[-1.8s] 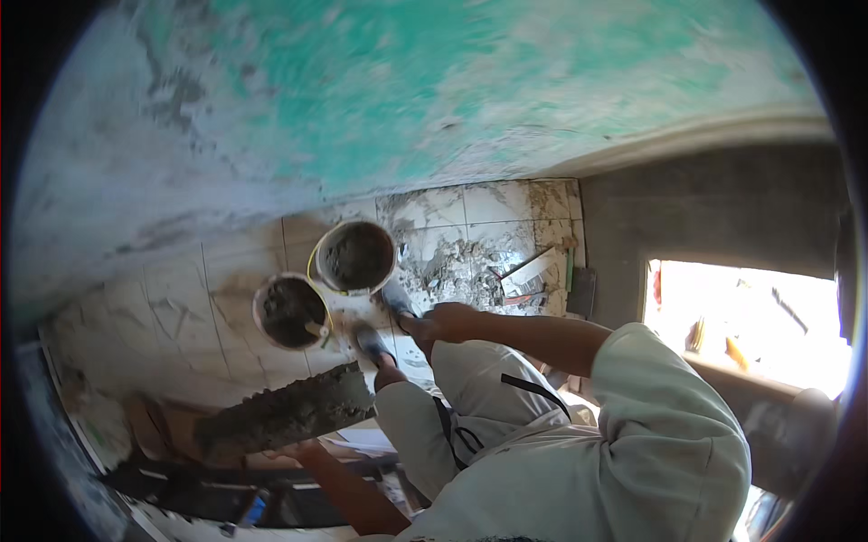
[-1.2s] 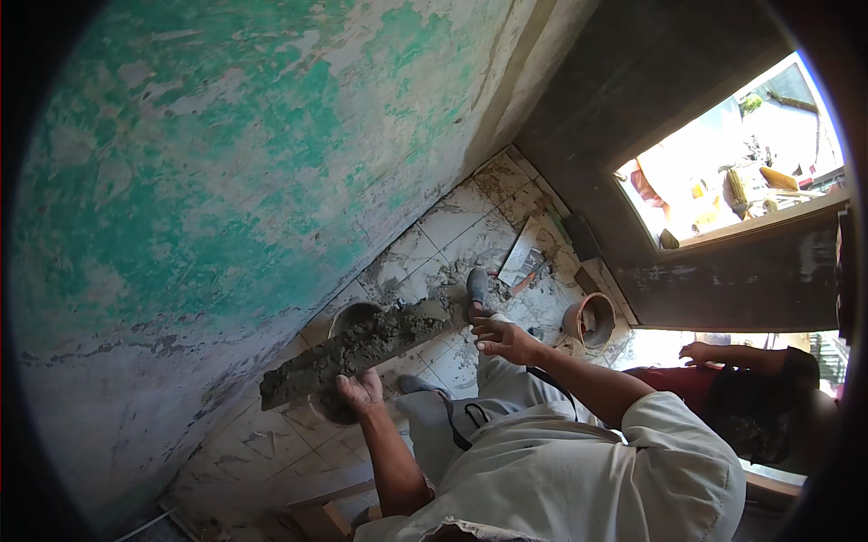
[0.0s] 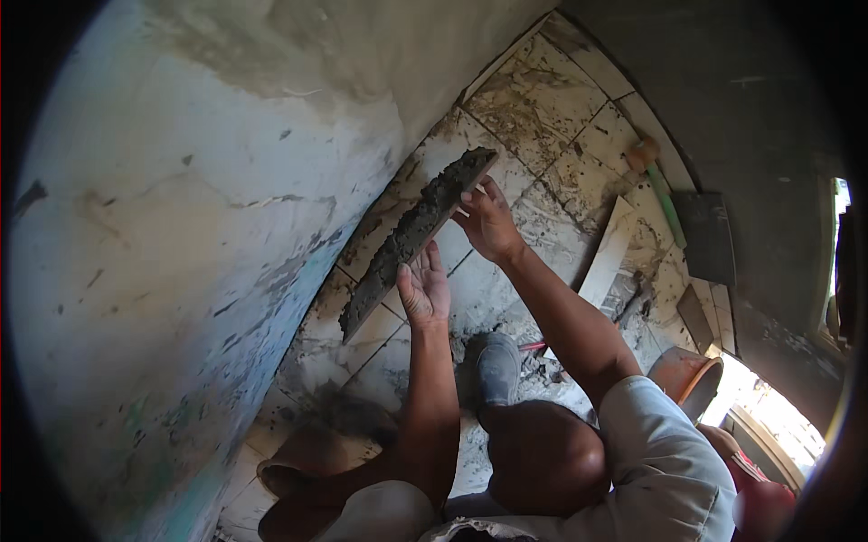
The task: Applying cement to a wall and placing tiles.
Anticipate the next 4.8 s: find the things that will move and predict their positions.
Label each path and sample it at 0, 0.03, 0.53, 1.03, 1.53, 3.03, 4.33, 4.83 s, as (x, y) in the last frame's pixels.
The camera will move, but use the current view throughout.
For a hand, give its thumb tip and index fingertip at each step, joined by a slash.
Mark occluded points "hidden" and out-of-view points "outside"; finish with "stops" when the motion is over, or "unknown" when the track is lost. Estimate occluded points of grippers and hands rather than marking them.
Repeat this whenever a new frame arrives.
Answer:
long skirting tile with mortar backing: (411, 236) (410, 231) (403, 192) (397, 192) (394, 189) (388, 191) (388, 182) (391, 179)
left hand: (404, 269)/(399, 236) (404, 259)/(401, 229) (397, 201)/(402, 196) (374, 262)/(372, 261) (341, 278)/(343, 285) (335, 275)/(335, 281) (318, 278)/(319, 278) (383, 248)/(374, 249)
right hand: (463, 199)/(464, 172) (461, 189)/(462, 166) (448, 136)/(442, 145) (441, 133)/(432, 137) (440, 130)/(453, 122) (436, 124)/(451, 118) (381, 189)/(406, 163) (382, 188)/(400, 161)

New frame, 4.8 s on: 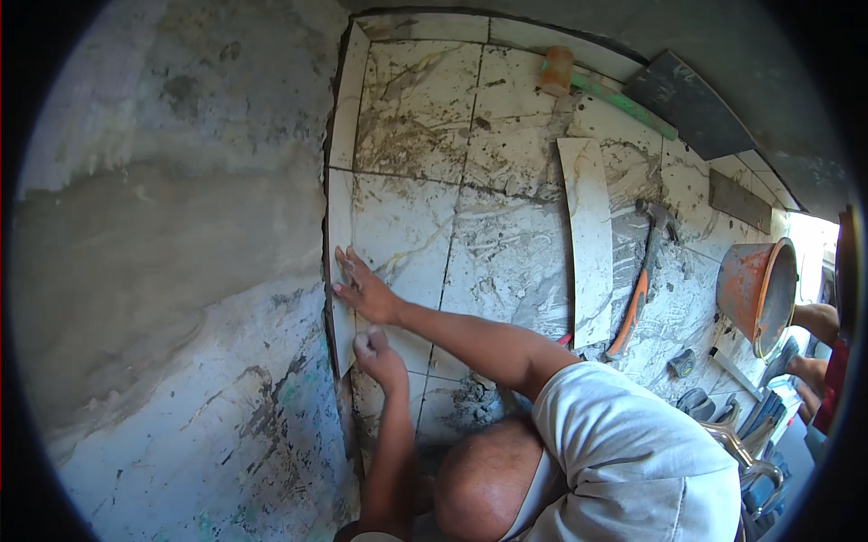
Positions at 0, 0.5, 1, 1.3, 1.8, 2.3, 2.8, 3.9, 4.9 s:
rubber mallet with green handle and amber head: (594, 89) (588, 84) (515, 67) (472, 259) (402, 325) (373, 352) (396, 320) (374, 354) (375, 355)
left hand: (374, 325)/(373, 325) (342, 289)/(338, 267) (347, 292)/(341, 268) (409, 360)/(405, 342) (371, 338)/(377, 337) (367, 343)/(377, 340) stops
right hand: (334, 286)/(340, 249) (597, 95)/(597, 83) (530, 90)/(539, 69) (461, 262)/(473, 260) (394, 324)/(401, 319) (366, 351)/(371, 343) (382, 319)/(389, 314) (366, 355)/(372, 348) (364, 355)/(372, 350)

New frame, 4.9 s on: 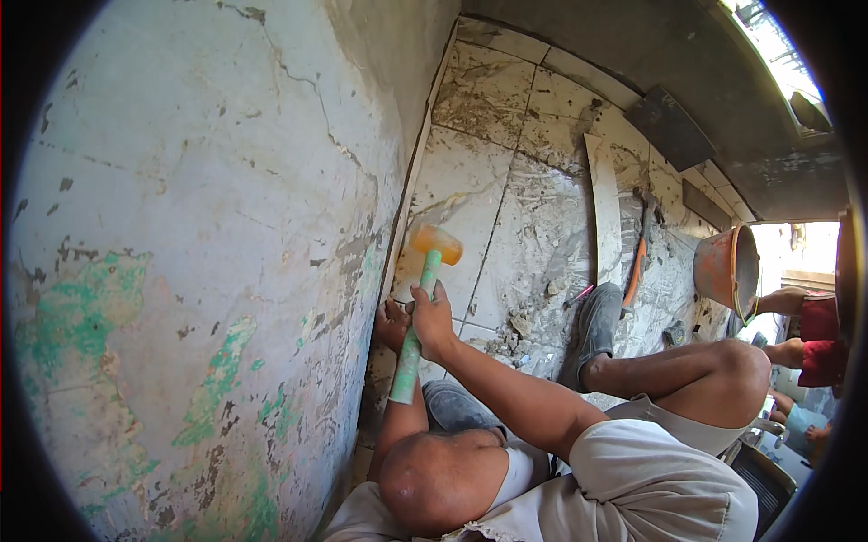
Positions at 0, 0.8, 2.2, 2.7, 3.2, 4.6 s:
rubber mallet with green handle and amber head: (426, 282) (428, 244) (433, 284) (426, 286) (424, 276) (430, 207)
left hand: (394, 299)/(394, 297) (389, 296)/(385, 297) (390, 297)/(388, 300) (391, 297)/(390, 300) (391, 296)/(387, 298) (394, 234)/(402, 219)
right hand: (409, 286)/(413, 286) (413, 247)/(417, 244) (421, 284)/(425, 283) (414, 294)/(418, 289) (411, 282)/(416, 278) (425, 201)/(427, 202)

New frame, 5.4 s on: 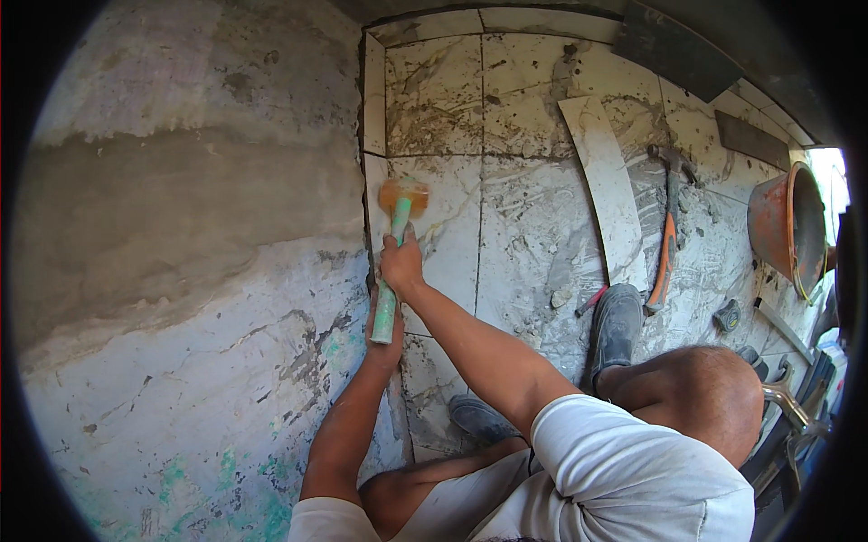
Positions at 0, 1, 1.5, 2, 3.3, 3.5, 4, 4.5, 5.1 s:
rubber mallet with green handle and amber head: (396, 236) (422, 309) (412, 309) (425, 298) (449, 292) (458, 290) (510, 266) (495, 259) (489, 233)
left hand: (392, 301)/(386, 287) (375, 259)/(369, 245) (372, 255)/(368, 243) (371, 259)/(369, 242) (375, 254)/(370, 242) (377, 255)/(371, 245) (376, 254)/(371, 243) (372, 258)/(369, 237) (371, 258)/(369, 235)
right hand: (387, 237)/(403, 225) (411, 315)/(432, 295) (403, 320)/(425, 301) (408, 307)/(432, 290) (433, 311)/(452, 293) (457, 287)/(485, 263) (524, 243)/(548, 221) (512, 252)/(547, 242) (509, 227)/(548, 219)

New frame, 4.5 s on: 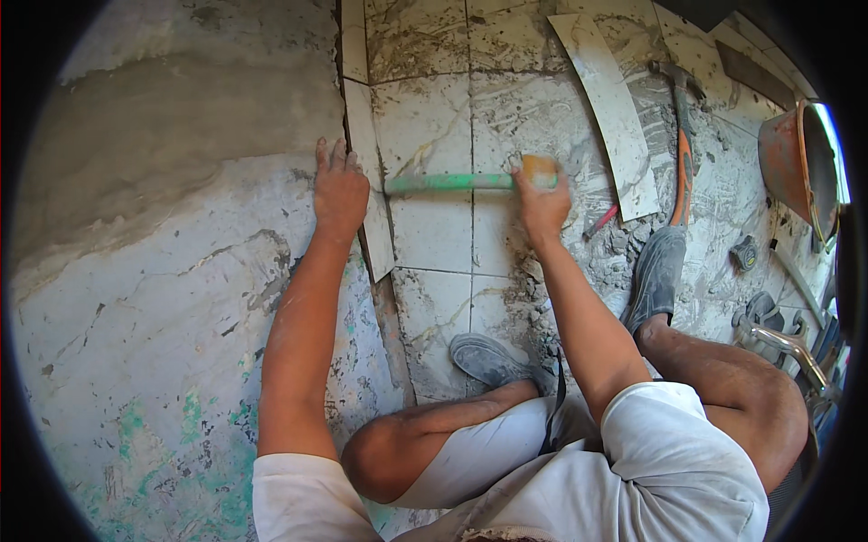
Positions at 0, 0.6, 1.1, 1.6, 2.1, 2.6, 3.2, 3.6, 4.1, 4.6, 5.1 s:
rubber mallet with green handle and amber head: (491, 180) (482, 152) (504, 168) (483, 175) (495, 171) (491, 190) (531, 198) (504, 209) (501, 205) (503, 198) (498, 205)
left hand: (358, 186)/(354, 166) (357, 187)/(354, 164) (359, 182)/(355, 173) (359, 183)/(355, 172) (362, 183)/(356, 175) (375, 183)/(368, 171) (409, 262)/(405, 263) stops
right hand: (509, 170)/(547, 162) (503, 142)/(546, 136) (528, 159)/(563, 147) (510, 171)/(549, 154) (521, 178)/(532, 157) (529, 202)/(518, 168) (565, 211)/(574, 190) (538, 215)/(552, 198) (537, 214)/(548, 201) (531, 211)/(546, 195) (527, 213)/(542, 200)

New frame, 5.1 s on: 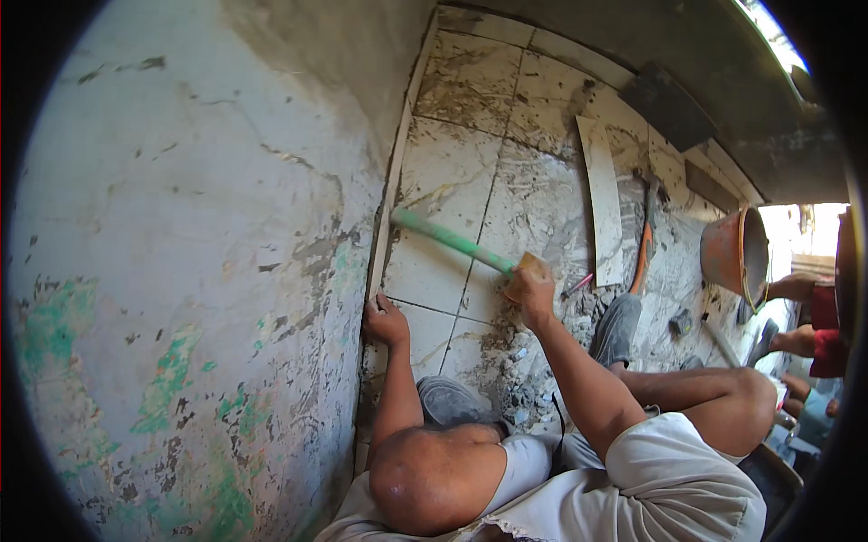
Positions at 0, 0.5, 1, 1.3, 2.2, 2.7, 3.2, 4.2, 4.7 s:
rubber mallet with green handle and amber head: (488, 259) (510, 258) (515, 252) (515, 254) (502, 274) (487, 276) (492, 273) (489, 273) (495, 254)
left hand: (379, 293)/(377, 296) (379, 292)/(377, 297) (398, 310)/(383, 302) (416, 311)/(389, 291) (410, 319)/(388, 294) (390, 306)/(379, 299) (383, 291)/(382, 292) stops
right hand: (516, 269)/(527, 262) (538, 261)/(546, 253) (549, 245)/(573, 224) (543, 247)/(565, 240) (533, 269)/(544, 263) (520, 273)/(530, 265) (528, 274)/(538, 268) (520, 272)/(532, 264) (526, 252)/(537, 246)

